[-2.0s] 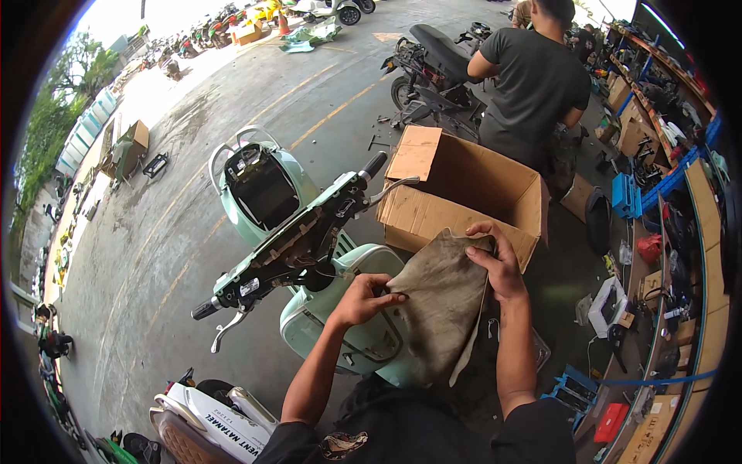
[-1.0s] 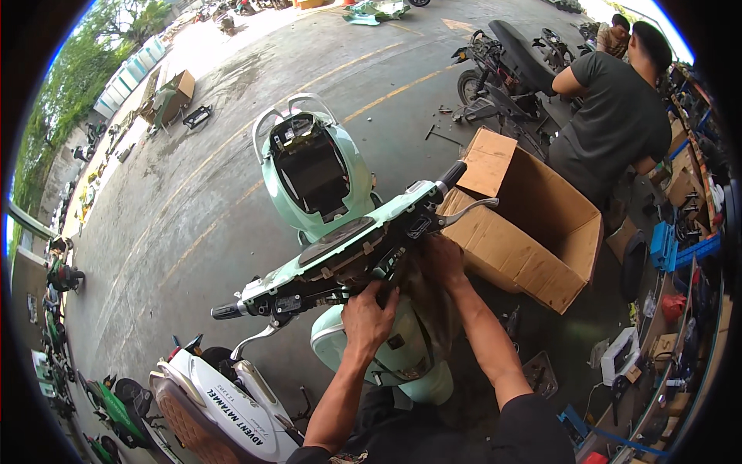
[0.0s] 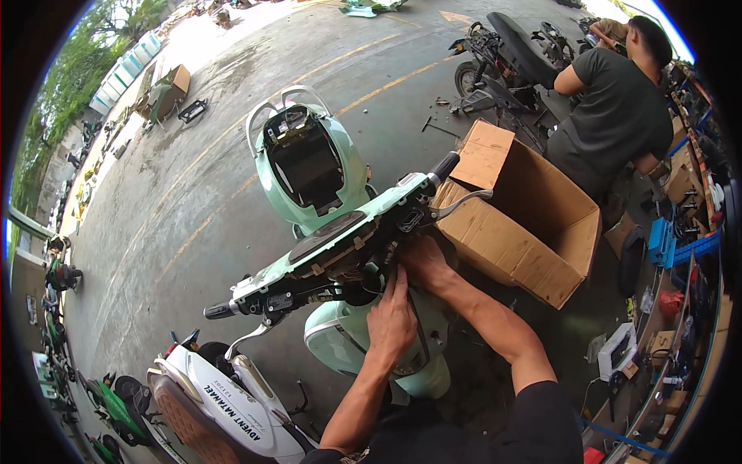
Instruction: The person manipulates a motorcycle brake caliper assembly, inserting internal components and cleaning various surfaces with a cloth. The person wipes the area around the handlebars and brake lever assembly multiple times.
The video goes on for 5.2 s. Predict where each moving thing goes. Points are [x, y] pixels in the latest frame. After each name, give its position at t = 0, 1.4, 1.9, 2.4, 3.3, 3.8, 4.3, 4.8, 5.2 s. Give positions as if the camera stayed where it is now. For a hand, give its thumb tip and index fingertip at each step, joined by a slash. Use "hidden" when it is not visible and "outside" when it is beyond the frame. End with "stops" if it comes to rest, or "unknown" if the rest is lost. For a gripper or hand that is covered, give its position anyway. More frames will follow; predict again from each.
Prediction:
gray-brown cloth: [415, 258] [425, 255] [425, 264] [419, 284] stops
black brake reservoir cap: hidden hidden hidden [380, 337] [383, 334] [377, 334] [376, 334] [354, 342] [359, 337]
left hand: [401, 304]/[395, 262] [395, 290]/[387, 253] [396, 295]/[391, 257] [382, 324]/[390, 310] [383, 318]/[392, 307] [376, 316]/[387, 306] [376, 317]/[386, 306] [346, 319]/[362, 308] [334, 313]/[364, 301]
right hand: [405, 263]/[399, 250] [440, 300]/[444, 293] [407, 319]/[417, 308] [424, 234]/[421, 227] [414, 223]/[412, 216] [424, 200]/[426, 197] [427, 202]/[427, 196] [421, 210]/[420, 206] [423, 210]/[421, 206]

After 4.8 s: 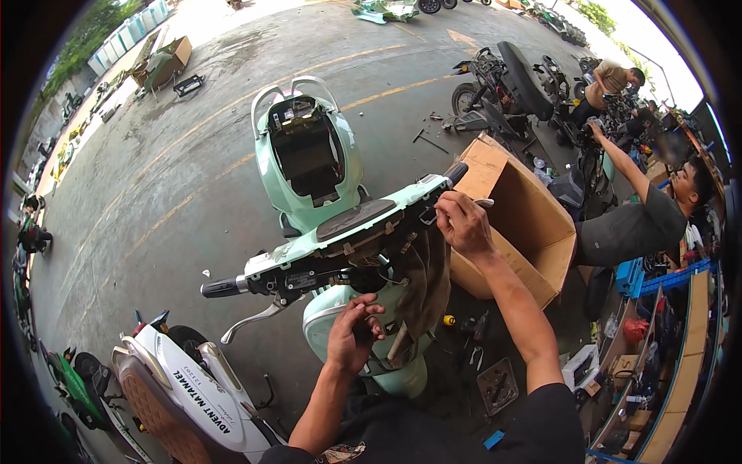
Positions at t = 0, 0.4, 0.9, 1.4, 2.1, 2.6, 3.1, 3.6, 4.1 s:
black brake reservoir cap: [363, 328] [367, 324] [366, 324] [367, 324] [383, 326] [427, 333] [433, 337] [437, 340] [426, 345]
small black rubber diaphragm: hidden hidden hidden hidden [459, 259] [444, 331] [442, 347] [448, 347] [434, 345]
left hand: [358, 305]/[373, 295] [345, 298]/[375, 289] [342, 296]/[373, 287] [342, 297]/[372, 287] [362, 308]/[383, 306] [414, 316]/[433, 314] [424, 324]/[441, 320] [438, 335]/[444, 322] [429, 345]/[432, 337]
right hand: [442, 209]/[443, 205] [443, 210]/[444, 206] [441, 212]/[441, 207] [443, 215]/[444, 210] [457, 242]/[452, 243] [439, 328]/[442, 321] [443, 351]/[447, 343] [449, 350]/[453, 342] [441, 351]/[440, 345]

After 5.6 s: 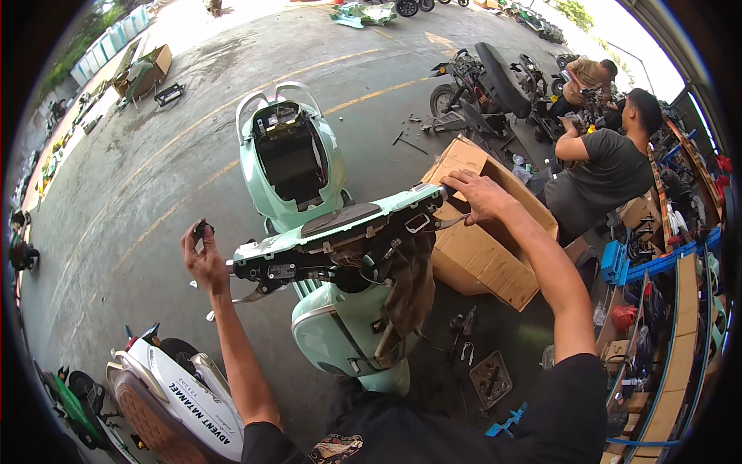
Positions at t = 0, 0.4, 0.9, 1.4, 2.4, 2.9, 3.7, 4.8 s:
black brake reservoir cap: [202, 230] [414, 221] hidden hidden hidden hidden hidden hidden
mint green scooter handlebar: [341, 235] [329, 227] stops
silver brake lever: [452, 222] [449, 220] [454, 220] [446, 208] [452, 220] stops
left hand: [209, 228]/[206, 220] [415, 227]/[412, 216] [413, 225]/[412, 213] [411, 224]/[411, 214] [414, 222]/[411, 213] [411, 221]/[410, 211] stops
right hand: [470, 221]/[444, 180] [458, 222]/[436, 178] [459, 222]/[433, 180] [448, 205]/[433, 179] [463, 222]/[435, 178] stops

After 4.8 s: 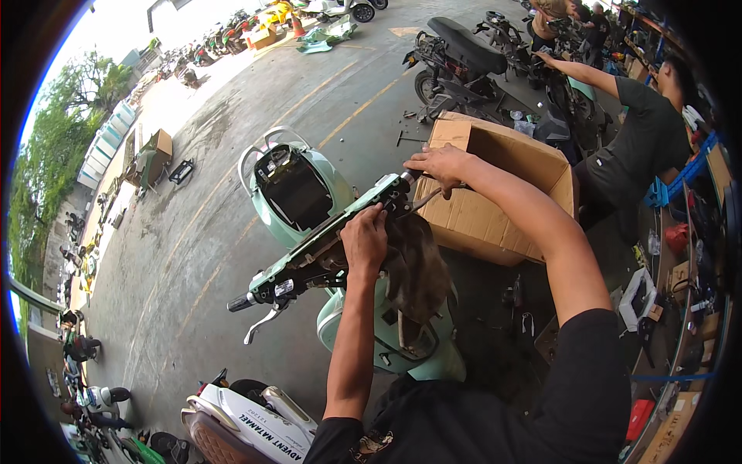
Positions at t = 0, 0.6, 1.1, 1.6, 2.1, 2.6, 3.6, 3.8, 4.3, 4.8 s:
left hand: [385, 212]/[381, 203] [388, 215]/[383, 206] [384, 211]/[381, 204] [387, 211]/[383, 203] [402, 207]/[402, 204] [433, 181]/[429, 181] [438, 192]/[428, 182] [430, 224]/[418, 199] [354, 415]/[350, 413] [300, 399]/[316, 414]
right hand: [449, 198]/[407, 166] [438, 188]/[410, 166] [449, 197]/[407, 166] [445, 190]/[412, 166] [454, 180]/[417, 157] [483, 170]/[438, 140] [475, 147]/[443, 137] [479, 159]/[441, 138] [514, 245]/[519, 207] [447, 376]/[461, 373]

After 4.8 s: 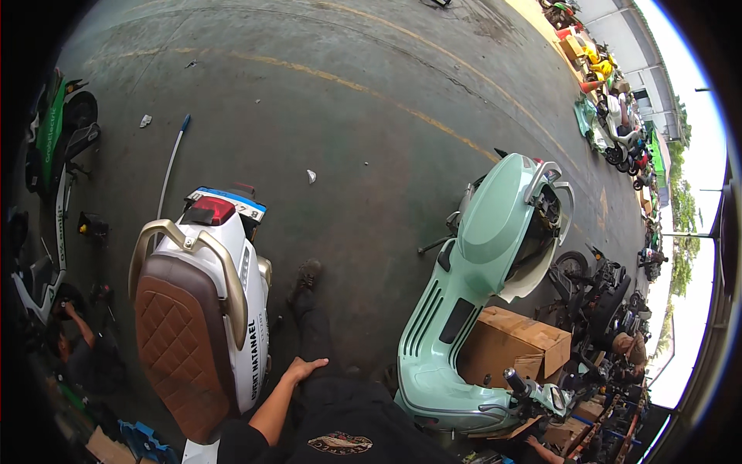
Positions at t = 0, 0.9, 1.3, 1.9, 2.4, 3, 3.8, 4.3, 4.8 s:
left hand: [328, 362]/[302, 362] [300, 344]/[277, 341] [329, 384]/[306, 369] [405, 425]/[396, 419] [545, 410]/[555, 401] [548, 400]/[552, 395] stops
right hand: [423, 439]/[424, 441] [354, 425]/[350, 423] [345, 450]/[340, 448] [486, 441]/[486, 429] [552, 398]/[558, 376] [553, 390]/[556, 363] [549, 401]/[560, 367] [552, 398]/[560, 370] [546, 407]/[555, 370]

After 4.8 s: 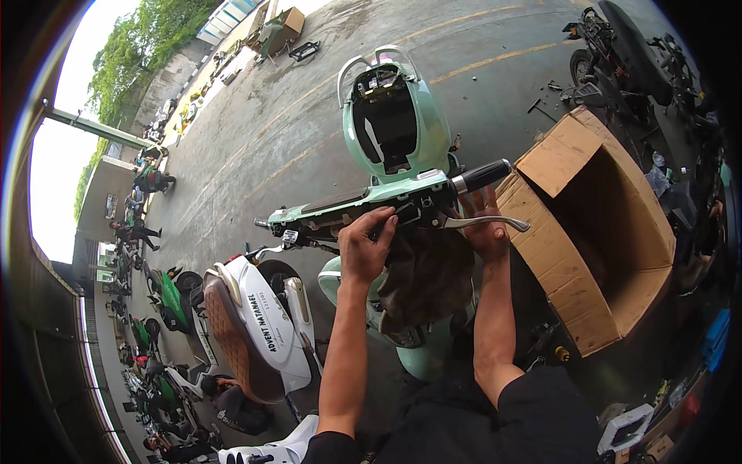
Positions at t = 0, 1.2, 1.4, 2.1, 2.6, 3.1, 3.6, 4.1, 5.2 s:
black brake reservoir cap: hidden hidden hidden hidden [375, 231] [368, 256] [375, 263] stops
mint green scooter handlebar: [364, 211] [363, 211] [361, 208] [364, 210] [364, 210] [369, 224] stops
silver brake lever: [488, 219] [487, 216] [475, 196] [487, 219] [480, 196] [487, 228] [481, 202] [487, 227] [480, 223]
left hand: [392, 219]/[389, 208] [393, 220]/[389, 210] [394, 219]/[390, 209] [392, 218]/[388, 209] [383, 218]/[381, 214] [360, 259]/[355, 252] [366, 266]/[362, 256] stops
right hand: [500, 235]/[482, 173] [496, 219]/[475, 170] [497, 193]/[472, 164] [504, 234]/[483, 174] [500, 194]/[484, 167] [510, 256]/[492, 194] [512, 215]/[494, 173] [507, 255]/[489, 193] [509, 243]/[492, 175]

